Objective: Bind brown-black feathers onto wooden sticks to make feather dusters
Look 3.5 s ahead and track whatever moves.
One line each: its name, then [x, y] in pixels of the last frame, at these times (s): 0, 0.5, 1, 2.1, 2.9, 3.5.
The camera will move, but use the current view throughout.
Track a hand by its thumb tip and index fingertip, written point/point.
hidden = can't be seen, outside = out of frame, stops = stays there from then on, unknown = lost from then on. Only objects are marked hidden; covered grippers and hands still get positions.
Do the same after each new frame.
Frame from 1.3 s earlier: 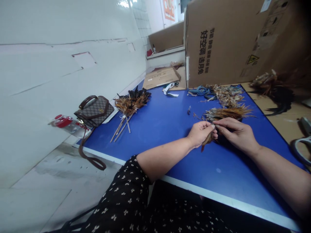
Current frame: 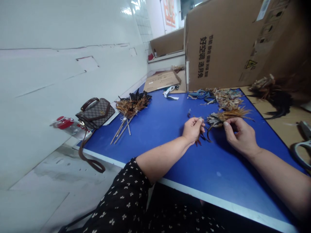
small bunch of brown feathers: [200, 131] [202, 131] [204, 133] [207, 135] [208, 136] [205, 139]
left hand: [204, 117]/[202, 122] [208, 118]/[207, 121] [210, 119]/[208, 123] [216, 122]/[212, 125] [220, 126]/[215, 129] [220, 127]/[213, 131]
right hand: [224, 124]/[225, 125] [218, 128]/[220, 129] [217, 128]/[215, 124] [218, 129]/[217, 126] [218, 128]/[219, 125] [217, 127]/[215, 126]

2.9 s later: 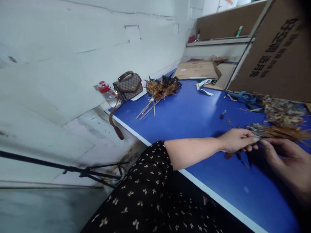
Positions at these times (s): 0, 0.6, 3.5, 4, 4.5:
small bunch of brown feathers: [243, 148] [240, 150] [235, 151] stops

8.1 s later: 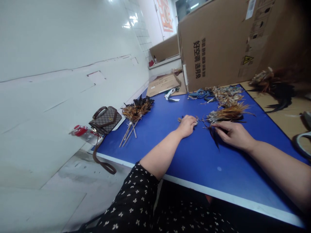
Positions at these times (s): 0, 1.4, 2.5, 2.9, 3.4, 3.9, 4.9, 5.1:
small bunch of brown feathers: [187, 120] [203, 125] [208, 132] [208, 133] [207, 133] [210, 136] [215, 133] [216, 132]
left hand: [196, 123]/[197, 126] [207, 123]/[208, 125] [215, 124]/[212, 130] [216, 124]/[212, 130] [216, 123]/[212, 129] [221, 131]/[216, 134] [206, 117]/[203, 120] [213, 123]/[213, 123]
right hand: [216, 129]/[210, 128] [215, 127]/[214, 129] [216, 127]/[212, 124] [216, 126]/[211, 125] [215, 127]/[210, 123] [213, 125]/[217, 128] unknown

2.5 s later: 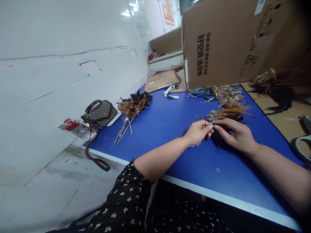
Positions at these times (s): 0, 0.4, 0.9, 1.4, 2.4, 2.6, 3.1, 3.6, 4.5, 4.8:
small bunch of brown feathers: [207, 132] [208, 133] [207, 133] [210, 136] [215, 133] [217, 132] [211, 139] [201, 124] [207, 130] [207, 130]
left hand: [216, 124]/[212, 130] [217, 125]/[212, 130] [217, 123]/[212, 129] [221, 131]/[215, 134] [207, 117]/[203, 119] [214, 123]/[213, 123] [223, 133]/[217, 133] [201, 114]/[202, 115] unknown

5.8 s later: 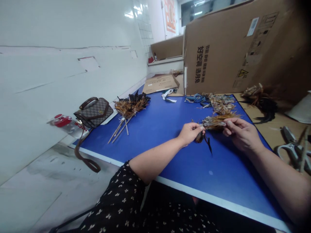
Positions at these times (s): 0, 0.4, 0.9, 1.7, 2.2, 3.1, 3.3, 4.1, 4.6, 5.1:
small bunch of brown feathers: [200, 135] [198, 129] [204, 136] stops
left hand: [206, 127]/[203, 131] [202, 121]/[201, 126] [210, 128]/[207, 131] [212, 131]/[209, 135] [210, 130]/[209, 134] [210, 130]/[209, 135] [210, 130]/[209, 134] [211, 131]/[209, 134] stops
right hand: [226, 122]/[225, 122] [218, 127]/[217, 127] [211, 130]/[211, 127] [212, 130]/[212, 128] [210, 131]/[210, 128] [210, 133]/[206, 128] [210, 133]/[207, 124] [210, 131]/[208, 128] stops

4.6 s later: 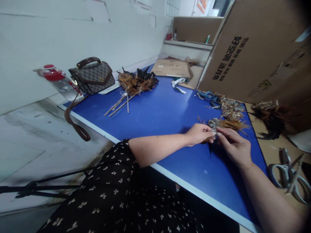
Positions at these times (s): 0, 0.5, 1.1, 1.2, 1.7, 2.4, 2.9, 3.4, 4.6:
small bunch of brown feathers: [210, 137] [210, 138] [210, 139] [210, 134] [205, 121] [205, 124] [205, 126] [205, 127] [209, 139]
left hand: [217, 133]/[215, 136] [220, 135]/[216, 138] [223, 134]/[218, 135] [222, 127]/[218, 129] [207, 109]/[205, 113] [211, 119]/[208, 121] [213, 121]/[208, 124] [214, 123]/[209, 126] [222, 135]/[218, 138]
right hand: [218, 134]/[216, 130] [219, 135]/[216, 131] [221, 133]/[219, 130] [222, 133]/[219, 126] [219, 136]/[217, 132] [220, 137]/[219, 137] [213, 144]/[215, 147] [212, 148]/[213, 150] [222, 136]/[219, 132]

